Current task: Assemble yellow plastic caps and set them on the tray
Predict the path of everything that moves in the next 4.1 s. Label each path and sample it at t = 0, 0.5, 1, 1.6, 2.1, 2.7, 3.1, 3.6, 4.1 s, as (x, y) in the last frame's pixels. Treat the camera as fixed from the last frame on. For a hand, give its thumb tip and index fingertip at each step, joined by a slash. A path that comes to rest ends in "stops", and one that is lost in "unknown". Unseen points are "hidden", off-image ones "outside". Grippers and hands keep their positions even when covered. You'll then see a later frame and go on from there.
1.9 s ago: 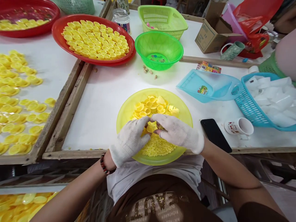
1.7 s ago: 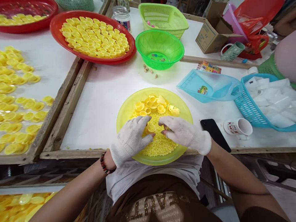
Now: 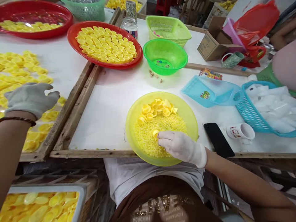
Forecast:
yellow plastic cap: (43, 92) (53, 98) stops
yellow plastic cap: (156, 134) (157, 132) (158, 131) (158, 132) (158, 132) (156, 131) (158, 130) (15, 81) hidden
left hand: (65, 92)/(57, 92) (157, 128)/(152, 123) (156, 137)/(155, 130) (156, 136)/(158, 129) (158, 137)/(158, 132) (156, 136)/(158, 129) (158, 136)/(159, 128) (33, 80)/(33, 87) (55, 84)/(44, 86)
right hand: (163, 142)/(161, 147) (167, 138)/(163, 136) (164, 130)/(158, 129) (158, 134)/(162, 129) (160, 135)/(163, 131) (160, 133)/(161, 129) (168, 128)/(168, 128) unknown

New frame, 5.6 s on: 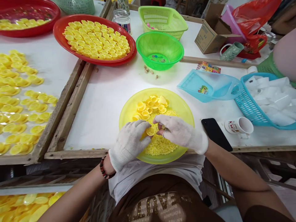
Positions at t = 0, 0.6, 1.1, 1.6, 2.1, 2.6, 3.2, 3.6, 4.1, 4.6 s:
yellow plastic cap: (152, 129) (124, 115) (104, 108) (80, 100) (53, 90) stops
yellow plastic cap: hidden hidden hidden (159, 101) (149, 133) (150, 133) (149, 133) (149, 131) (149, 131) (17, 110)
left hand: (148, 135)/(149, 127) (119, 121)/(117, 112) unknown
right hand: (160, 131)/(153, 127) (166, 127)/(162, 124) (161, 136)/(160, 133) (168, 109)/(163, 110) (163, 136)/(162, 131) (156, 135)/(150, 132) (157, 133)/(151, 134) (165, 132)/(160, 135) (165, 128)/(157, 128) (160, 131)/(153, 126)

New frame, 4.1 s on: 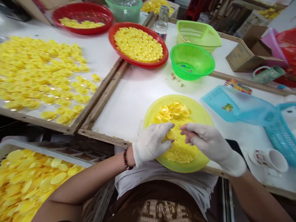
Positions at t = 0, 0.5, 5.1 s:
yellow plastic cap: (172, 134) (77, 88) hidden
left hand: (172, 140)/(174, 128) (82, 91)/(77, 86) (96, 78)/(93, 71)
right hand: (188, 135)/(180, 133) (181, 137)/(175, 130) unknown

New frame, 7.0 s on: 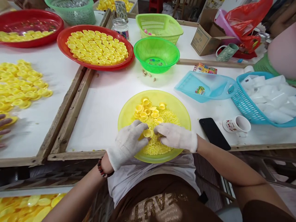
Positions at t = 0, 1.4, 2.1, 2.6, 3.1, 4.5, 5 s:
yellow plastic cap: (148, 133) (148, 130) hidden hidden (21, 154) stops
yellow plastic cap: (159, 120) (159, 120) (145, 131) (146, 133) (146, 130) hidden (33, 143)
right hand: (160, 137)/(157, 136) (166, 138)/(167, 140) (154, 129)/(152, 134) (161, 139)/(157, 139) (154, 130)/(145, 128) (163, 143)/(160, 139) (156, 134)/(149, 131)

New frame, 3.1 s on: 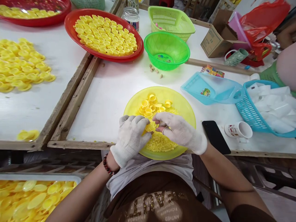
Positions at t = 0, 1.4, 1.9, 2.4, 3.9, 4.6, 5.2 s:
yellow plastic cap: (151, 126) hidden (35, 127) stops
yellow plastic cap: hidden (152, 134) (155, 129) (153, 131) hidden (3, 137) (3, 137)
yellow plastic cap: hidden hidden hidden hidden (144, 108) (148, 117) (152, 126)
right hand: (160, 126)/(152, 124) (166, 141)/(163, 136) (162, 131)/(154, 127) (167, 132)/(164, 136) (151, 113)/(146, 112) (164, 136)/(162, 132) (159, 127)/(151, 124)

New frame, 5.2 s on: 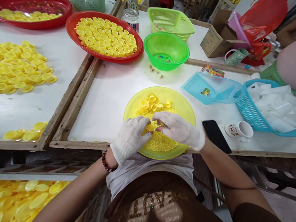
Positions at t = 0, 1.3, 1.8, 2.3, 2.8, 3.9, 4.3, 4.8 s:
yellow plastic cap: (152, 126) (142, 127) (151, 126) (152, 126) (151, 126) (24, 112) outside hidden
yellow plastic cap: hidden hidden hidden hidden hidden (153, 109) (153, 109) (150, 128)
left hand: (150, 131)/(148, 126) (143, 130)/(143, 125) (151, 130)/(152, 120) (151, 131)/(150, 122) (150, 130)/(150, 123) (27, 112)/(25, 106) (1, 134)/(1, 133) (6, 131)/(7, 132)
right hand: (159, 126)/(151, 123) (154, 127)/(145, 129) (160, 128)/(157, 131) (163, 128)/(164, 131) (165, 129)/(162, 128) (153, 110)/(156, 113) (157, 109)/(157, 108) (156, 124)/(156, 121)

